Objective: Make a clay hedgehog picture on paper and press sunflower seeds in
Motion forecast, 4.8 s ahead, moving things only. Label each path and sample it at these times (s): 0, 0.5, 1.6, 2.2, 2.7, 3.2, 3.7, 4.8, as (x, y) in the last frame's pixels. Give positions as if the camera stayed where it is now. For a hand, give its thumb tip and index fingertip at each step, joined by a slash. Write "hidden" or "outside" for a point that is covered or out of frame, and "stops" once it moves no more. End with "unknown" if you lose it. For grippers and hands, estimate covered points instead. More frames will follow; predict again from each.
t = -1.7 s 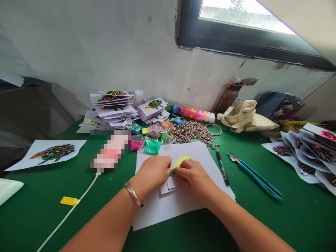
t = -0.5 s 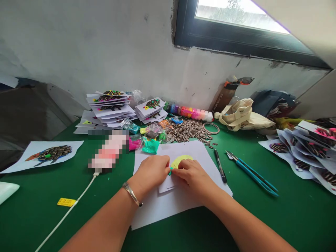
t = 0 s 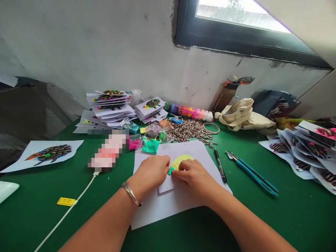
right hand: (177, 177)/(173, 178) (179, 177)/(174, 178) (171, 184)/(168, 175) (178, 186)/(172, 179) (179, 188)/(172, 174) (178, 188)/(172, 177) (174, 183)/(171, 168) (176, 184)/(172, 171)

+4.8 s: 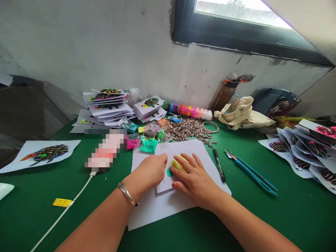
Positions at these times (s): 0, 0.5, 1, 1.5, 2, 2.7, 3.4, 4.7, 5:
right hand: (174, 184)/(170, 171) (173, 183)/(168, 167) (172, 186)/(168, 174) (172, 184)/(168, 166) (174, 184)/(169, 168) (177, 183)/(173, 165) (176, 189)/(171, 167) (179, 185)/(173, 169) (181, 180)/(176, 164)

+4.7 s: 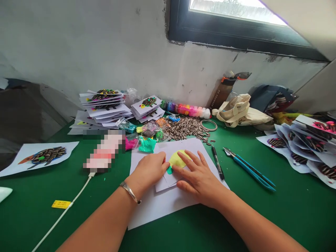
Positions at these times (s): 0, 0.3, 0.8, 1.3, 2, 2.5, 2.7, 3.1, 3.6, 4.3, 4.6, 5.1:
white paper card with yellow clay oval: (175, 167) (175, 165) (178, 164) (178, 164) (179, 160) (176, 164) stops
left hand: (167, 163)/(163, 166) (165, 159)/(162, 166) (170, 170)/(168, 172) (173, 182)/(172, 175) (174, 177)/(176, 163) (164, 174)/(171, 161) (163, 175)/(170, 158) (163, 175)/(171, 161) (161, 176)/(171, 164) (159, 176)/(169, 170) stops
right hand: (177, 184)/(171, 168) (179, 179)/(174, 163) (212, 146)/(209, 141) (209, 147)/(205, 144) (194, 166)/(194, 170) (211, 145)/(205, 145) (210, 141)/(205, 142) (199, 137)/(197, 140) (192, 141)/(188, 143) (168, 168)/(165, 172) stops

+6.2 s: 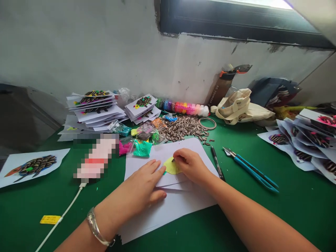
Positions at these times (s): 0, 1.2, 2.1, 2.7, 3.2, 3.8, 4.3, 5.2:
striped sunflower seed: (173, 160) (175, 159) (176, 160) (187, 150) (191, 152) (190, 154) stops
left hand: (161, 194)/(166, 169) (164, 196)/(163, 167) (167, 194)/(164, 167) (164, 196)/(166, 167) (164, 198)/(165, 166) (165, 183)/(166, 163) stops
right hand: (178, 158)/(174, 161) (179, 157)/(173, 159) (178, 158)/(173, 159) (189, 148)/(185, 147) (194, 151)/(190, 151) (189, 158)/(182, 154) (168, 177)/(162, 172) (171, 179)/(161, 176)

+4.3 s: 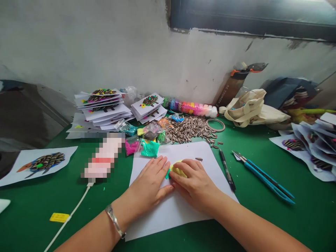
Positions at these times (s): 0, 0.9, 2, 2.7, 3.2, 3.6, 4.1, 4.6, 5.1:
right hand: (175, 181)/(169, 175) (178, 183)/(168, 179) (178, 181)/(169, 174) (175, 184)/(170, 169) (175, 189)/(171, 174) (184, 182)/(177, 169) (181, 197)/(174, 177) (179, 200)/(172, 177) (200, 164)/(194, 154)

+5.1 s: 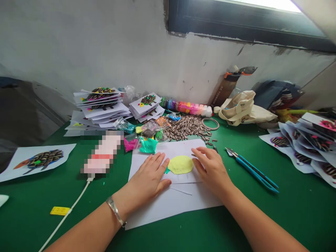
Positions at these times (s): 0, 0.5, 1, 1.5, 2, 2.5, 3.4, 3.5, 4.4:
striped sunflower seed: hidden hidden hidden (191, 170) (189, 173) (187, 175) hidden hidden hidden
right hand: (195, 159)/(190, 150) (197, 158)/(191, 158) (197, 162)/(193, 162) (195, 171)/(189, 172) (192, 178)/(185, 181) (193, 175)/(185, 176) (191, 172)/(184, 172) (190, 174)/(183, 173) (167, 171)/(164, 173)

